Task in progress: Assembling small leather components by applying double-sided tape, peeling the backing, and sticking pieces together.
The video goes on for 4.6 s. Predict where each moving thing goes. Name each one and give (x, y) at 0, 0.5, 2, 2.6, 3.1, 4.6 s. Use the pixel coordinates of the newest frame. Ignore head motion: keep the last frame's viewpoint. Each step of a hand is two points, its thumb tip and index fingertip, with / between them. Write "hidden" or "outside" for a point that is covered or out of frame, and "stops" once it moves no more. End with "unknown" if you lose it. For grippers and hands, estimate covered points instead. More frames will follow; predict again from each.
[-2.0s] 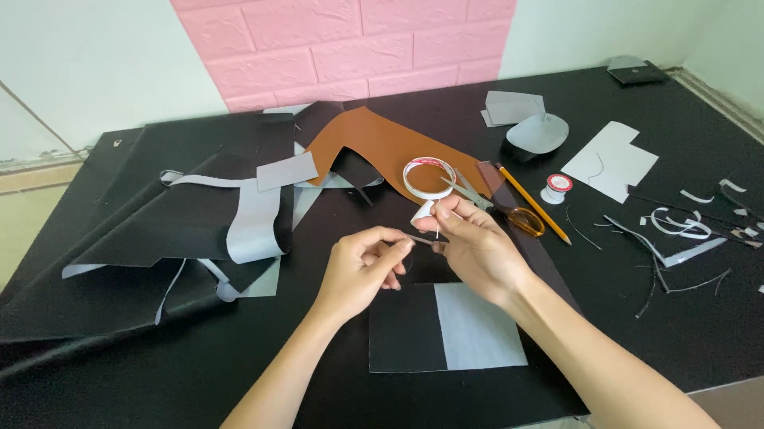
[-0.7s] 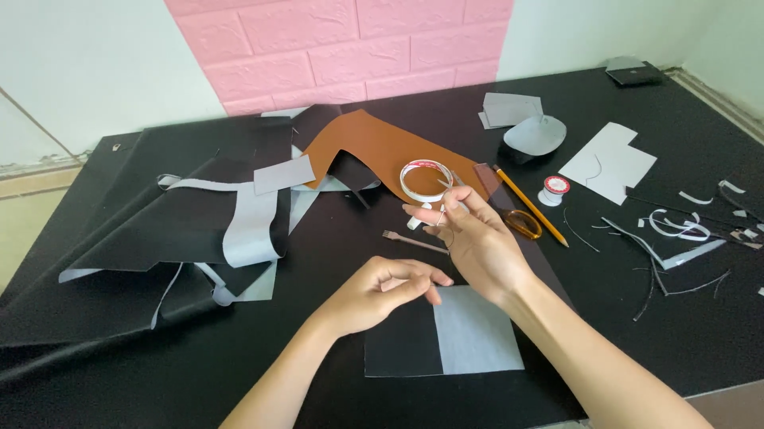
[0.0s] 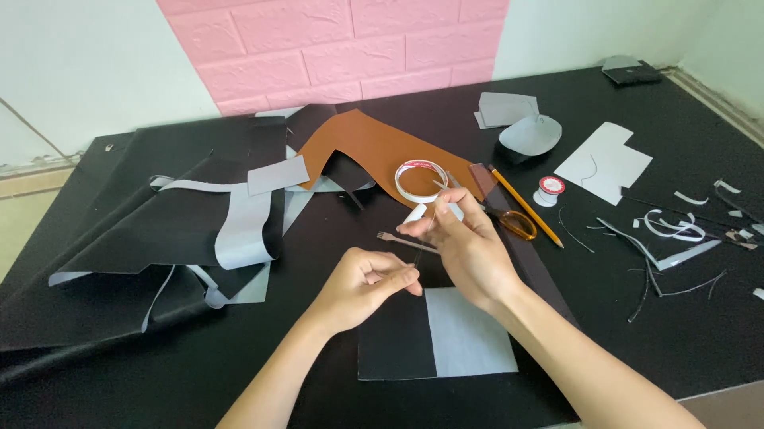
long black thread: (420, 255) (418, 248) (434, 248) (433, 248) (382, 208) (355, 235)
left hand: (420, 277)/(423, 289) (418, 263)/(415, 282) (432, 293)/(397, 311) (405, 307)/(365, 316) (158, 194)/(165, 241) (309, 224)/(310, 217)
right hand: (441, 202)/(438, 206) (451, 199)/(445, 203) (494, 183)/(487, 183) (506, 175)/(502, 180) (583, 157)/(581, 165) (413, 271)/(411, 267)

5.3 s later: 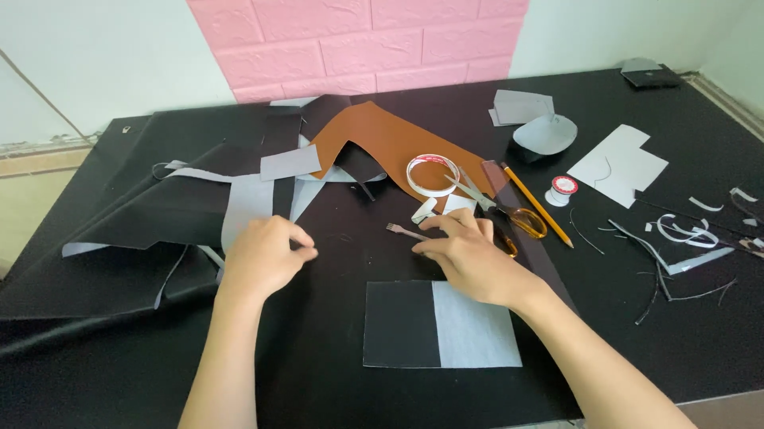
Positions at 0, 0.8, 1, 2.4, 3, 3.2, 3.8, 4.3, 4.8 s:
long black thread: (364, 250) (410, 256) (406, 242) (408, 243) (409, 242) (400, 237) (387, 235) (378, 234) (383, 224)
left hand: (315, 249)/(313, 242) (400, 256)/(401, 257) (391, 239)/(395, 235) (403, 245)/(408, 239) (401, 245)/(410, 235) (390, 239)/(392, 236) (407, 311)/(417, 280) (378, 238)/(378, 231) (380, 230)/(378, 222)
right hand: (431, 255)/(419, 258) (414, 256)/(410, 252) (424, 239)/(411, 246) (411, 250)/(400, 247) (411, 246)/(398, 244) (428, 215)/(419, 210) (470, 136)/(458, 133) (476, 102)/(473, 110) (505, 74)/(502, 77)

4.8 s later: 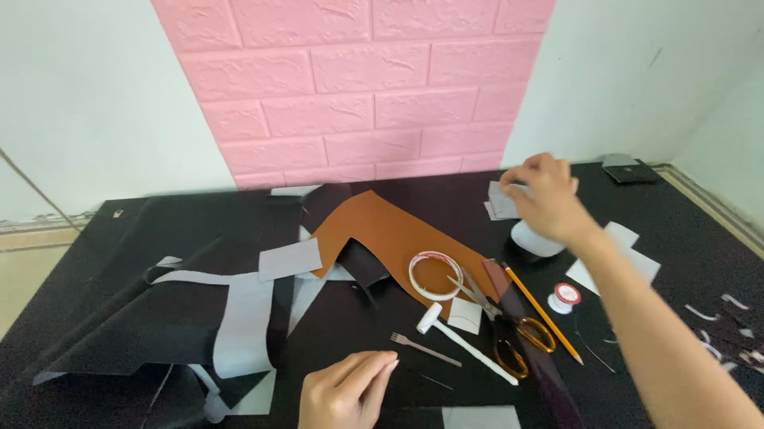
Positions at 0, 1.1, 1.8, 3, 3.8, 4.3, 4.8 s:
left hand: (395, 365)/(394, 356) (401, 369)/(402, 357) (397, 366)/(407, 353) (406, 373)/(391, 342) (397, 364)/(405, 360) (401, 364)/(404, 358) (405, 370)/(410, 358)
right hand: (508, 190)/(504, 190) (656, 231)/(644, 219) (408, 362)/(396, 355) (418, 360)/(408, 368) (416, 353)/(401, 350) (416, 353)/(399, 354) (415, 359)/(397, 357)

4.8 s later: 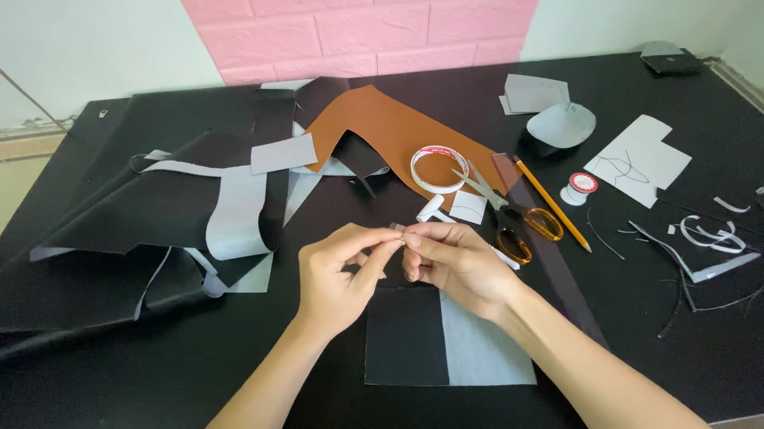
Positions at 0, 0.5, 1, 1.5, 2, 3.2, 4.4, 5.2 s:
long black thread: (403, 238) (393, 242) (400, 239) (407, 247) (407, 254) (396, 239) stops
left hand: (396, 244)/(401, 231) (390, 237)/(396, 233) (388, 234)/(402, 224) (419, 261)/(420, 246) (418, 267)/(423, 262) (388, 239)/(396, 235) (391, 238)/(397, 232) (389, 242)/(396, 220)
right hand: (409, 237)/(390, 238) (402, 254)/(389, 236) (408, 239)/(398, 231) (408, 240)/(397, 230) (402, 247)/(392, 241) (408, 243)/(390, 244) stops

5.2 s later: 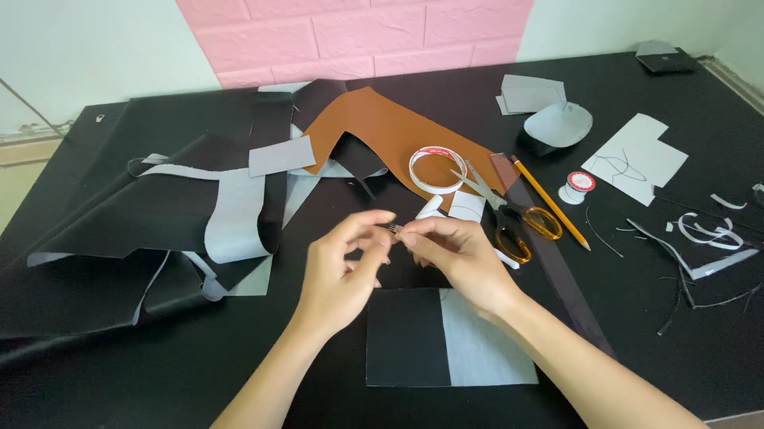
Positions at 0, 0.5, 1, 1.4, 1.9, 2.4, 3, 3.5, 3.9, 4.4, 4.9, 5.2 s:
scissors with amber handles: (499, 205) (499, 205) (499, 205) (499, 205) (499, 205) (499, 205) (499, 205) (499, 205) (499, 205) (499, 205) (497, 204) (505, 181)
long black thread: (396, 236) (405, 250) (417, 254) (421, 261) (425, 267) (421, 257) (403, 237) (397, 236) (406, 231) (389, 229) (382, 223) (371, 222)
left hand: (387, 243)/(394, 222) (419, 267)/(421, 263) (419, 269)/(421, 264) (423, 273)/(425, 268) (424, 278)/(429, 274) (424, 267)/(425, 257) (403, 245)/(402, 227) (393, 235)/(401, 225) (408, 236)/(409, 218) (383, 232)/(382, 217) (378, 228)/(378, 212) (366, 223)/(366, 211)
right hand: (405, 239)/(392, 232) (404, 239)/(390, 236) (414, 232)/(399, 227) (412, 233)/(400, 228) (403, 237)/(393, 229) (402, 232)/(390, 227) (402, 235)/(386, 249) (399, 233)/(389, 253) (410, 232)/(400, 261) (508, 209)/(501, 198) (519, 240)/(518, 202) (508, 203)/(524, 158)

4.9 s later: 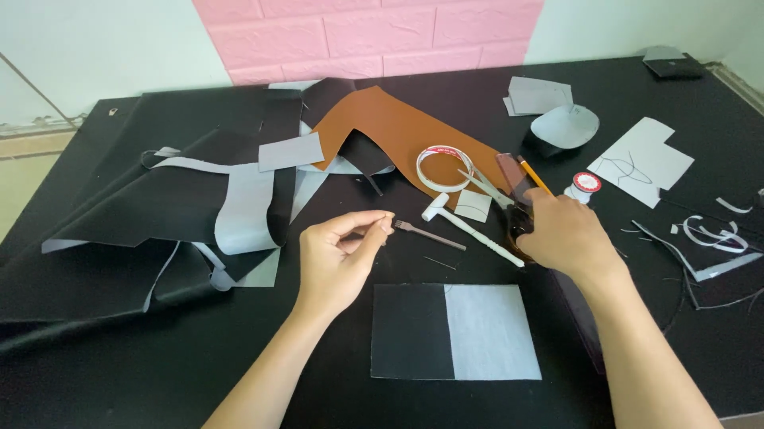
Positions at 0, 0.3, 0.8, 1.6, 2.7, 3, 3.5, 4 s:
scissors with amber handles: (506, 204) (516, 180) (427, 208) (400, 231) (404, 233) (401, 234) (402, 236) (495, 196)
long black thread: (393, 219) (382, 217) (367, 209) (360, 210) (368, 214) (367, 216) (367, 217) (342, 191)
left hand: (388, 224)/(388, 209) (377, 219)/(377, 206) (364, 209)/(362, 203) (357, 209)/(354, 206) (364, 212)/(362, 207) (360, 214)/(359, 212) (360, 216)/(359, 212) (321, 187)/(331, 182)
right hand: (526, 241)/(526, 203) (517, 203)/(533, 158) (456, 259)/(432, 207) (430, 267)/(416, 226) (427, 269)/(409, 228) (423, 272)/(409, 230) (425, 271)/(411, 235) (507, 219)/(507, 196)

